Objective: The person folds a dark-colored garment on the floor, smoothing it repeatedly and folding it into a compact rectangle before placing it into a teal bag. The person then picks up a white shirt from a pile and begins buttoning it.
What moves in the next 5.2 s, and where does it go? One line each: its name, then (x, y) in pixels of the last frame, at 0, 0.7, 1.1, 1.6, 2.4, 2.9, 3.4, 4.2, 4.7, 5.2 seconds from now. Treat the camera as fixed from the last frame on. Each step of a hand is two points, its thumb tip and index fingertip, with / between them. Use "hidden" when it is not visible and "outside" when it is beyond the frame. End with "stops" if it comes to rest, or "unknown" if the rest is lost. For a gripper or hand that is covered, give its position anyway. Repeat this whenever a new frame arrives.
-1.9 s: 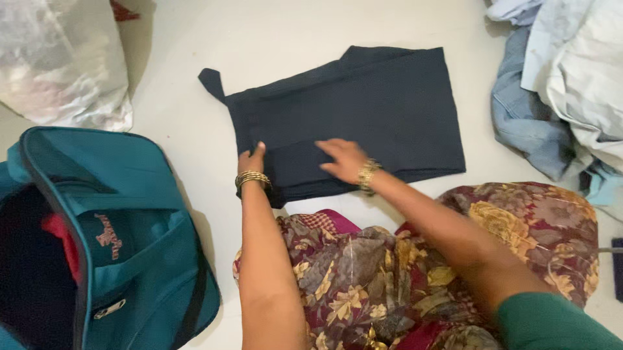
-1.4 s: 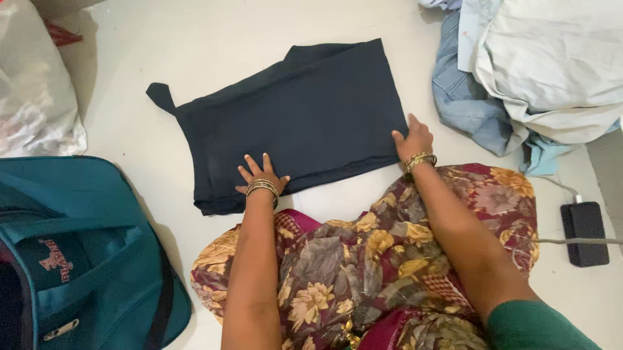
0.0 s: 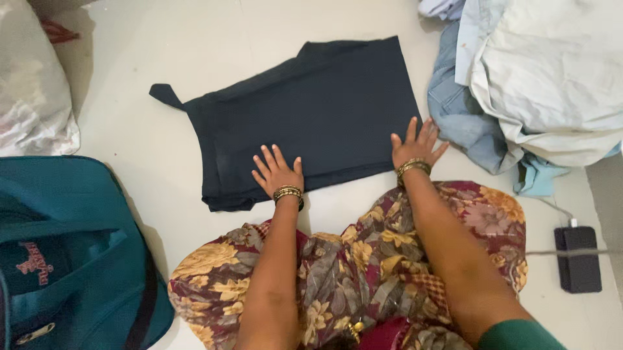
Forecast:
left hand: (298, 157)/(272, 144) (294, 152)/(272, 138) (326, 140)/(311, 121) (325, 128)/(308, 109) (326, 105)/(312, 85) (303, 115)/(287, 98) (328, 155)/(314, 135) (334, 178)/(327, 155) (319, 172)/(307, 151) (256, 167)/(230, 158)
right hand: (391, 136)/(412, 117) (378, 125)/(397, 104) (322, 146)/(322, 123) (335, 130)/(342, 109) (325, 98)/(329, 74) (388, 89)/(406, 65) (327, 151)/(330, 129) (340, 175)/(339, 153) (344, 167)/(348, 144) (349, 154)/(362, 131)

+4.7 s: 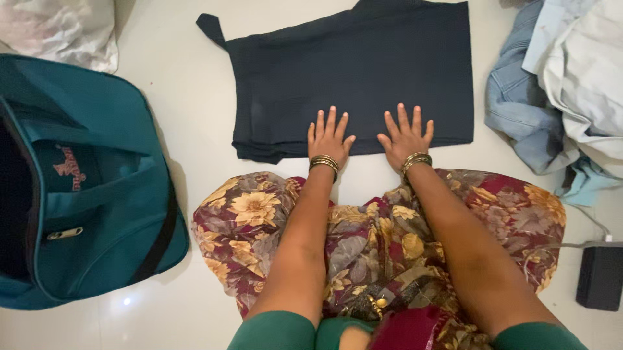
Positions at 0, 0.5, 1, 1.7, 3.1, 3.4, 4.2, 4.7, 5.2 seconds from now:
dark navy trousers: (355, 83) (355, 83) (355, 83) (355, 83) (355, 83) (355, 83) (355, 83) (402, 101) (358, 100)
left hand: (354, 135)/(345, 113) (290, 120)/(265, 106) (309, 117)/(288, 97) (306, 104)/(288, 83) (304, 89)/(286, 68) (349, 123)/(339, 98) (331, 173)/(325, 135) (340, 146)/(337, 129) (305, 127)/(288, 123)
right hand: (380, 135)/(388, 113) (388, 123)/(406, 101) (328, 124)/(328, 102) (308, 109)/(304, 86) (443, 63)/(465, 44) (374, 121)/(386, 100) (465, 107)/(465, 107) (512, 92)/(512, 82) (316, 155)/(315, 132)

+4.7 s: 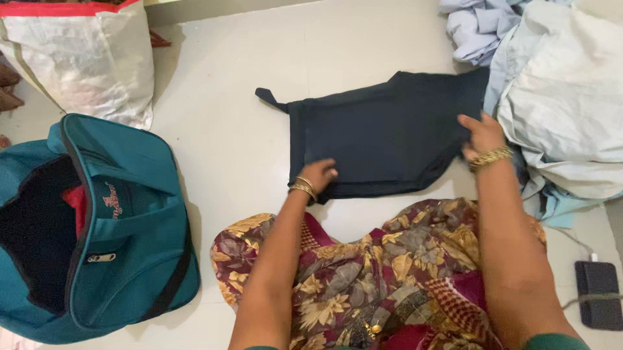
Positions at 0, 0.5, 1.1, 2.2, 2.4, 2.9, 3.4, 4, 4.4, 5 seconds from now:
dark navy trousers: (382, 133) (349, 139) (349, 128) (349, 128) (349, 128) (349, 128) (348, 133) (341, 134) stops
left hand: (336, 172)/(333, 160) (307, 163)/(293, 161) (315, 172)/(305, 167) (351, 166)/(340, 147) (331, 154)/(317, 138) (364, 168)/(352, 146) (324, 150)/(320, 134) (352, 162)/(340, 145) (343, 168)/(338, 145) (311, 145)/(296, 128)
right hand: (461, 118)/(461, 112) (316, 182)/(315, 163) (338, 181)/(336, 167) (357, 166)/(362, 146) (381, 149)/(395, 132) (359, 159)/(364, 139) (353, 171)/(362, 171) (381, 140)/(390, 123) (399, 158)/(406, 153) (371, 139)/(385, 122)

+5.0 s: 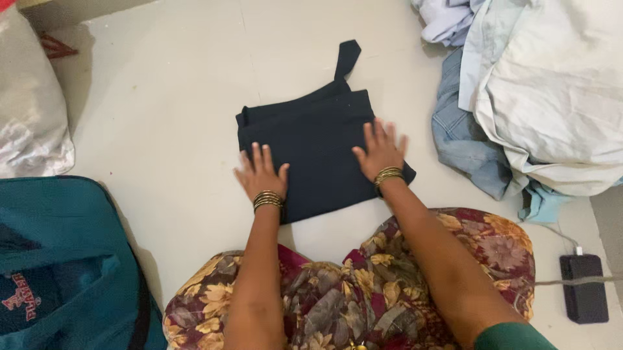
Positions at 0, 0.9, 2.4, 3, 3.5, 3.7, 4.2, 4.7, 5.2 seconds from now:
dark navy trousers: (321, 152) (321, 152) (320, 157) (320, 157) (322, 157) (326, 162) (329, 164) (325, 162) (330, 158)
left hand: (285, 163)/(263, 144) (305, 149)/(291, 122) (322, 168)/(311, 145) (304, 119)/(298, 103) (310, 119)/(305, 118) (306, 115)/(306, 113) (304, 112)/(295, 112) (284, 136)/(278, 127) (287, 125)/(276, 104)
right hand: (355, 147)/(369, 123) (326, 134)/(331, 109) (331, 87)/(332, 86) (323, 105)/(324, 100) (325, 119)/(316, 123) (325, 119)/(325, 120) (327, 134)/(330, 118) (331, 121)/(335, 126) (316, 103)/(311, 92)

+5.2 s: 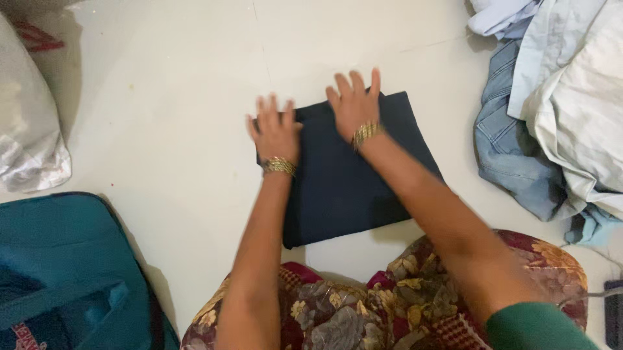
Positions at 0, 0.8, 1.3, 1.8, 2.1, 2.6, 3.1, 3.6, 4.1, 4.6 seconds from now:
dark navy trousers: (348, 167) (348, 167) (348, 167) (348, 167) (357, 170) (379, 205) (427, 219) (385, 176) (362, 153) (363, 160)
left hand: (300, 125)/(289, 101) (287, 175)/(258, 156) (313, 202)/(288, 180) (317, 220)/(328, 192) (322, 212)/(321, 205) (371, 246)/(363, 221) (362, 239)/(358, 211) (324, 197)/(305, 182) (320, 198)/(279, 191) (312, 207)/(282, 190)
right hand: (336, 101)/(330, 86) (408, 152)/(427, 127) (400, 182)/(419, 157) (417, 195)/(441, 171) (416, 195)/(437, 173) (374, 233)/(366, 220) (461, 218)/(451, 197) (417, 107)/(410, 89) (443, 175)/(458, 155) (425, 183)/(436, 171)

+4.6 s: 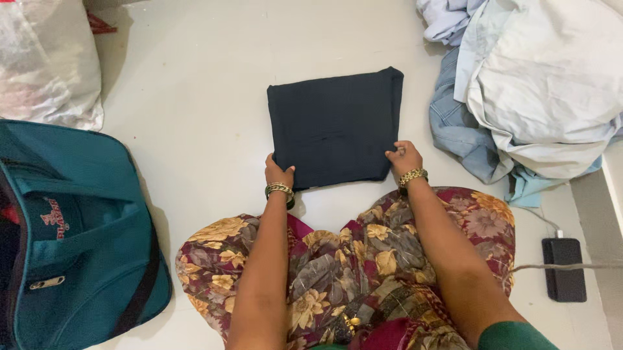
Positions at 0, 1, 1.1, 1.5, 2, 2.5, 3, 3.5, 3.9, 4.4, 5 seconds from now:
left hand: (294, 167)/(271, 152) (302, 147)/(281, 132) (294, 144)/(271, 129) (321, 138)/(304, 119) (317, 103)/(302, 83) (305, 113)/(288, 96) (335, 134)/(317, 113) (302, 157)/(285, 140) (342, 172)/(334, 150) (268, 155)/(269, 154) (285, 160)/(279, 165)
right hand: (387, 154)/(396, 147) (374, 133)/(394, 115) (381, 130)/(402, 115) (321, 141)/(327, 117) (323, 103)/(332, 87) (351, 96)/(363, 77) (324, 141)/(323, 116) (389, 139)/(406, 123) (344, 172)/(345, 151) (361, 166)/(370, 143) (360, 165)/(370, 141)

